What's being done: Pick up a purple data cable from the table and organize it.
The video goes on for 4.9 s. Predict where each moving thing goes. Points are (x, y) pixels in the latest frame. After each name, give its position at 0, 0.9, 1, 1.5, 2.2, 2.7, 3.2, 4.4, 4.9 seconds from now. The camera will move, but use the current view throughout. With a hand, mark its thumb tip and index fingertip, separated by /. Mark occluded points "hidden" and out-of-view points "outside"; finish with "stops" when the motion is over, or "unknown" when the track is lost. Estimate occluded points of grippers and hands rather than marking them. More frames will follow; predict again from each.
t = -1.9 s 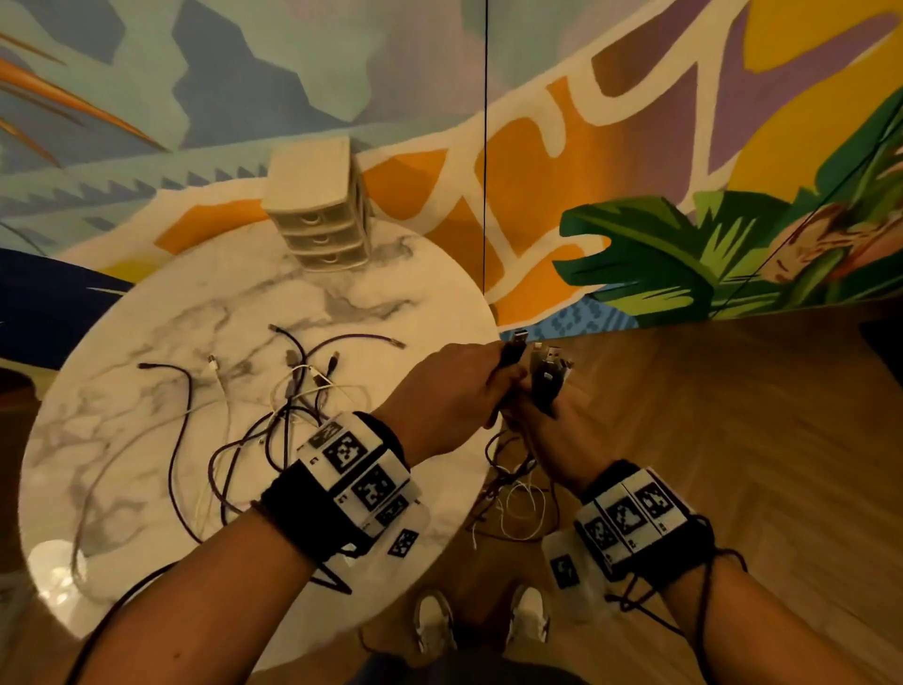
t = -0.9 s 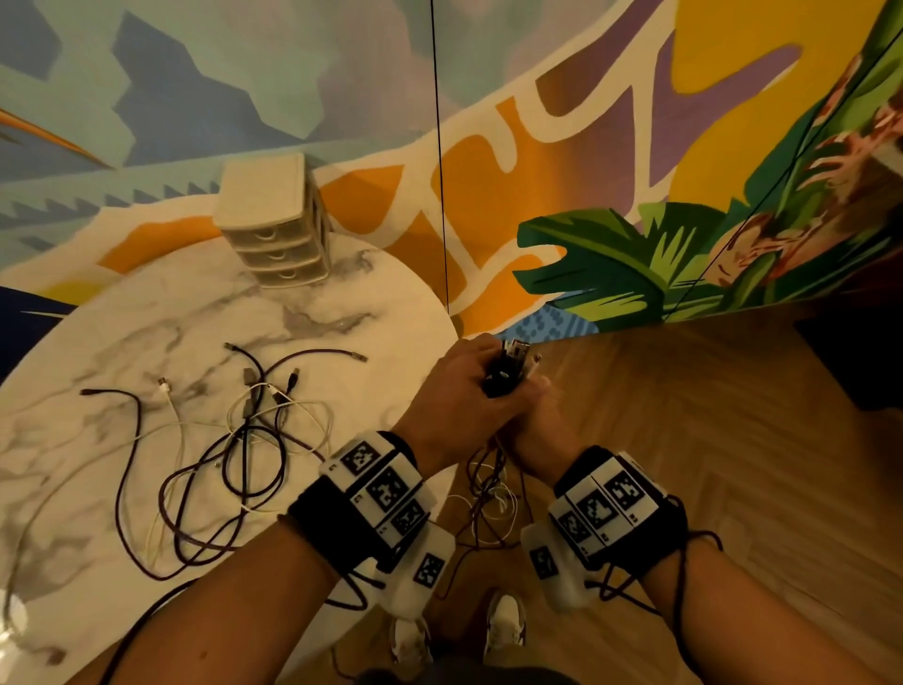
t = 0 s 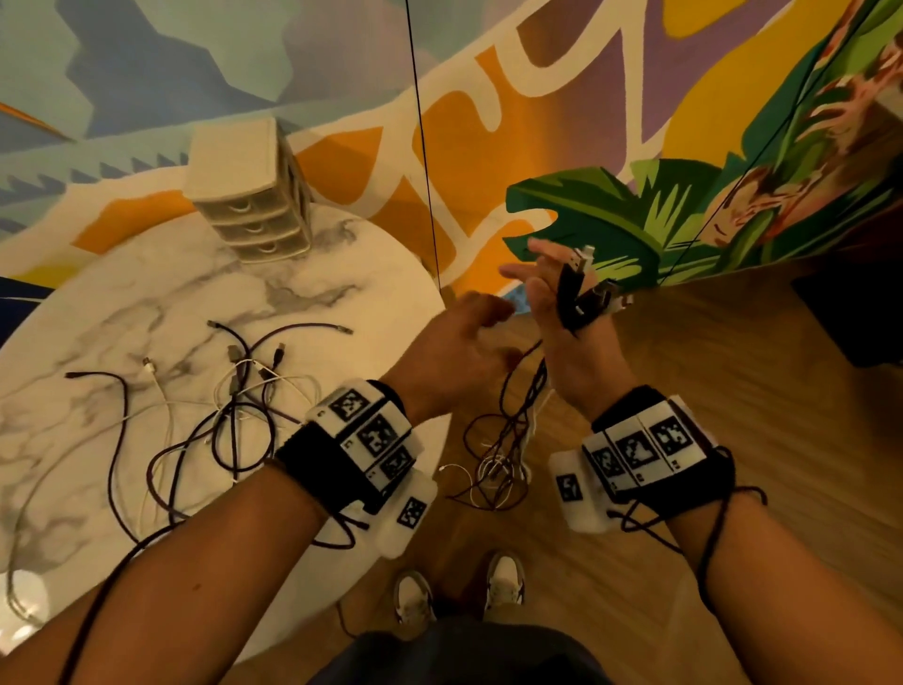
bundle of black and white cables: (553, 353) (543, 291) (521, 267) (553, 284) (595, 119) (525, 91) (534, 167) (573, 333) (560, 352)
left hand: (519, 345)/(513, 308) (564, 259)/(542, 285) (544, 213)/(511, 240) (557, 280)/(530, 301) (627, 92)/(593, 105) (549, 53)/(518, 84) (559, 147)/(541, 173) (582, 375)/(590, 355) (568, 280)/(546, 275)
right hand: (530, 272)/(504, 267) (503, 354)/(521, 380) (511, 374)/(526, 400) (542, 339)/(554, 361) (563, 403)/(581, 424) (611, 379)/(601, 393) (563, 403)/(570, 404) (545, 322)/(510, 323) (531, 315)/(517, 349)

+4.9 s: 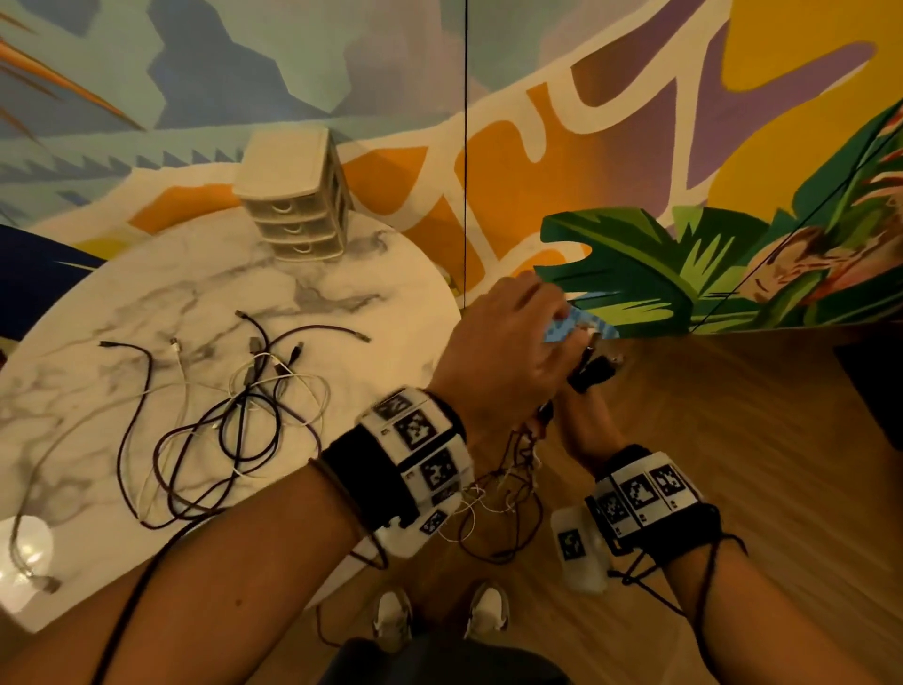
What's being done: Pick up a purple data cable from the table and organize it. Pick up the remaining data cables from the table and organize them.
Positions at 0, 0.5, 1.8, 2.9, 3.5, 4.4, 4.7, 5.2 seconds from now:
bundle of black and white cables: (564, 395) (519, 445) (422, 445) (404, 446) (429, 411) (423, 419) (452, 397) (470, 389)
purple data cable: (219, 424) (219, 424) (256, 439) (240, 360) (317, 366) (346, 371) (330, 391) (305, 382)
left hand: (580, 327)/(559, 318) (498, 428)/(493, 390) (173, 418)/(177, 424) (250, 370)/(283, 391) (375, 404)/(376, 400) (411, 397)/(415, 390) (420, 450)/(433, 441) (289, 308)/(289, 321)
right hand: (541, 354)/(521, 386) (491, 427)/(481, 440) (406, 418)/(392, 446) (375, 421)/(360, 455) (403, 379)/(399, 409) (395, 403)/(380, 403) (433, 357)/(410, 389) (454, 342)/(423, 392)

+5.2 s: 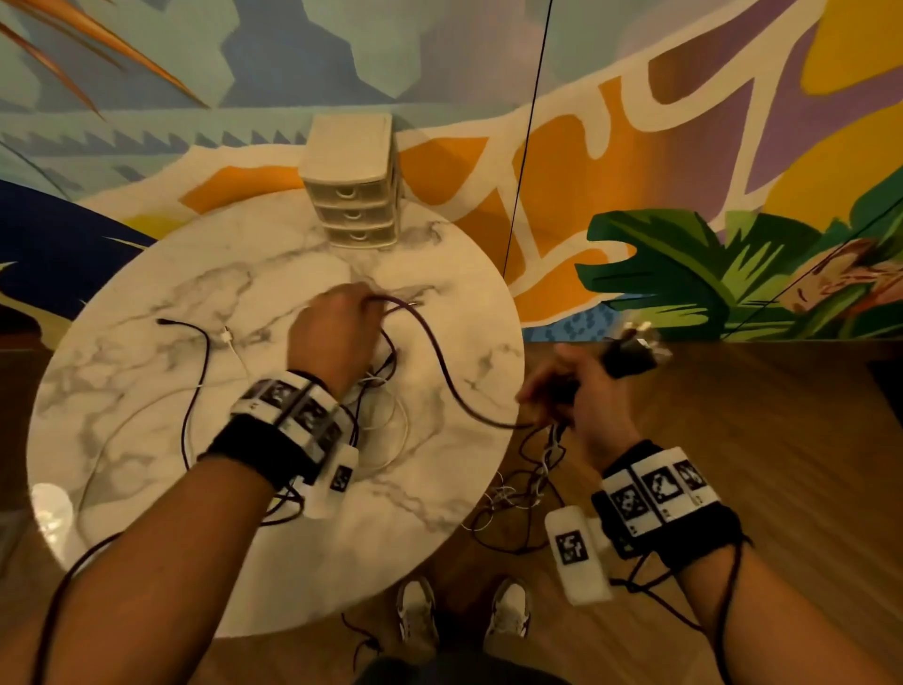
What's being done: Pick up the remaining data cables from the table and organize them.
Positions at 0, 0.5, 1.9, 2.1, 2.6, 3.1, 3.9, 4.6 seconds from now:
bundle of black and white cables: (578, 388) (569, 388) (627, 406) (650, 422) (717, 434) (777, 383) (717, 369) (770, 250)
purple data cable: (444, 374) (490, 399) (527, 440) (591, 420) hidden hidden hidden hidden
left hand: (382, 296)/(377, 309) (448, 423)/(444, 429) (492, 548)/(469, 559) (591, 443)/(594, 424) (608, 453)/(597, 418) (777, 379)/(796, 401) (763, 334)/(710, 356) (822, 252)/(806, 271)
right hand: (558, 340)/(531, 389) (549, 338)/(523, 336) (624, 352)/(579, 372) (634, 374)/(589, 393) (723, 374)/(663, 388) (774, 352)/(709, 338) (664, 442)/(687, 472) (638, 437)/(664, 462)

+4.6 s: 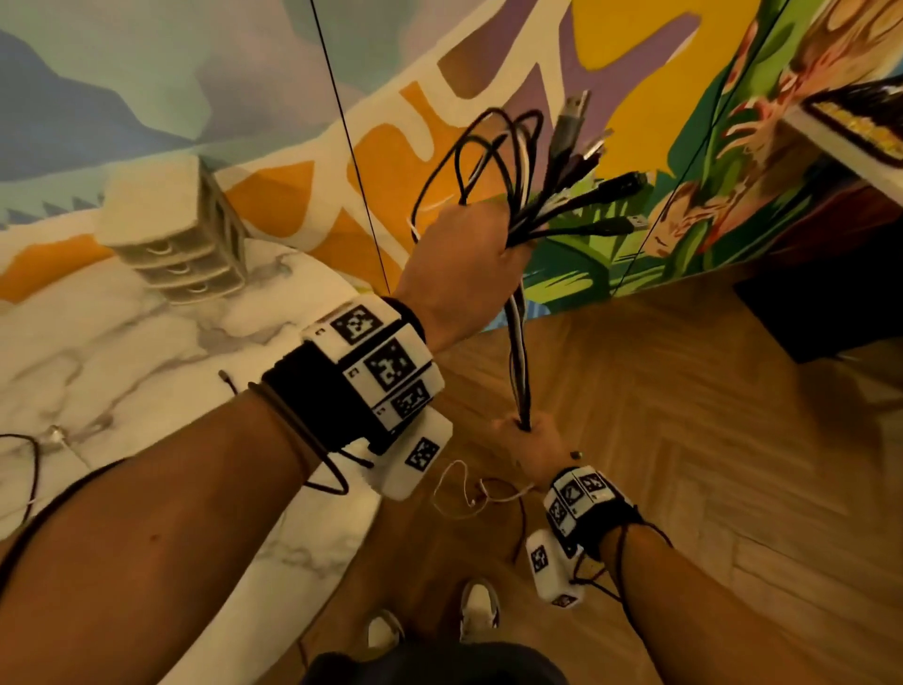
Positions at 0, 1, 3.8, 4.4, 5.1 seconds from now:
bundle of black and white cables: (525, 226) (489, 281) (402, 461) (380, 508) (374, 458)
thin white data cable: (73, 449) (73, 449) (73, 449) (73, 449) (155, 465)
left hand: (532, 224)/(524, 245) (499, 284)/(483, 284) (319, 419)/(326, 426) (265, 558)/(269, 541) (62, 495)/(64, 508)
right hand: (495, 423)/(515, 440) (491, 420)/(500, 360) (377, 456)/(372, 488) (349, 493)/(344, 545) (351, 432)/(339, 480)

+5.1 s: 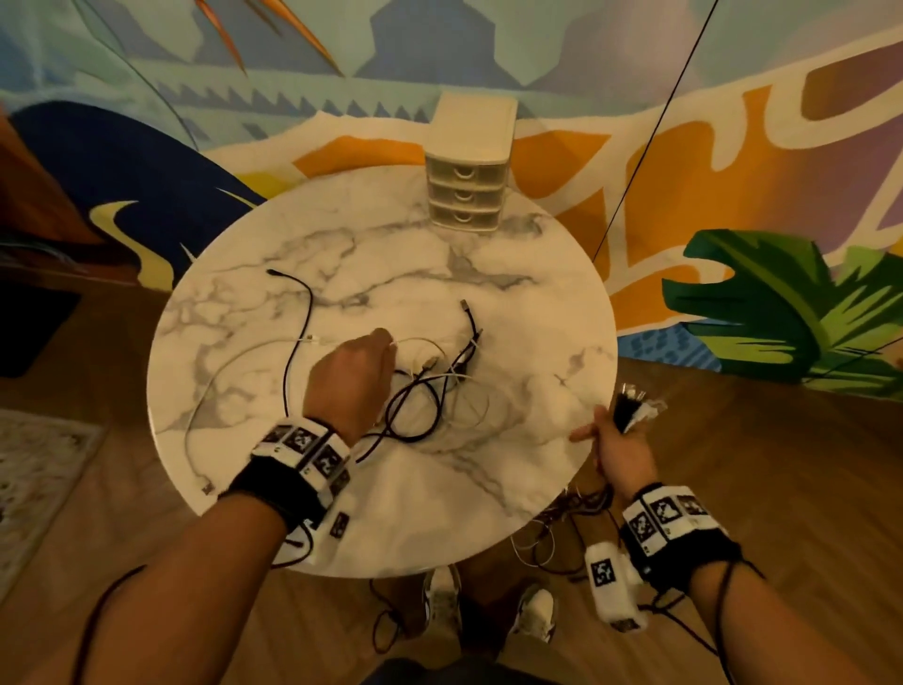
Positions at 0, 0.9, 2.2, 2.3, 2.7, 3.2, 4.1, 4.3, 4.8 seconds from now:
bundle of black and white cables: (618, 438) (639, 421) (732, 442) (736, 440) (764, 425) (828, 428) (793, 404) (785, 404) (743, 399)
thin white data cable: (423, 353) (495, 358) (673, 436) (683, 443) (676, 413) (627, 405) (679, 349) (670, 358) (538, 302)
left hand: (393, 347)/(385, 358) (440, 366)/(429, 374) (754, 373)/(769, 375) (762, 375)/(783, 375) (692, 391)/(718, 338) (443, 360)/(431, 383) (439, 299)/(445, 331) (430, 317)/(428, 354) (598, 214)/(559, 266)
right hand: (602, 403)/(574, 440) (624, 383)/(605, 382) (686, 404)/(697, 425) (688, 402)/(695, 437) (742, 355)/(700, 393) (849, 355)/(808, 406) (822, 341)/(767, 331) (806, 340)/(757, 330) (711, 341)/(659, 379)

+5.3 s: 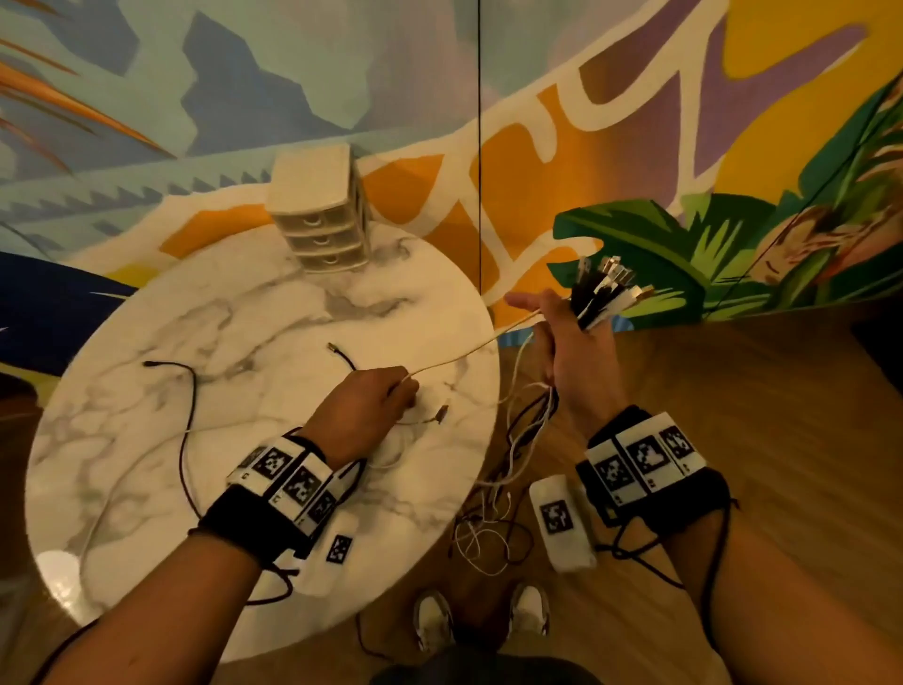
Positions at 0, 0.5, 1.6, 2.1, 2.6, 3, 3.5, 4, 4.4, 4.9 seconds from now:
bundle of black and white cables: (571, 346) (630, 416) (726, 320) (680, 285) (684, 343) (682, 320) (681, 273) (663, 175) (642, 218) (667, 273)
thin white data cable: (466, 353) (558, 449) hidden (697, 205) (747, 363) (746, 324) (745, 273) (722, 172) (702, 218) (700, 282)
left hand: (415, 374)/(410, 406) (527, 499)/(530, 481) (733, 393)/(751, 371) (712, 304)/(674, 336) (726, 320)/(659, 329) (728, 334)/(645, 350) (701, 265)/(671, 273) (696, 157)/(661, 154) (679, 211)/(659, 202) (660, 285)/(643, 291)
right hand: (551, 290)/(512, 299) (601, 374)/(576, 389) (690, 271)/(712, 322) (569, 410)/(601, 429) (613, 416)/(631, 446) (668, 341)/(653, 364) (601, 393)/(624, 418) (626, 407)/(626, 429) (599, 462)/(611, 448) (624, 318)/(628, 336)

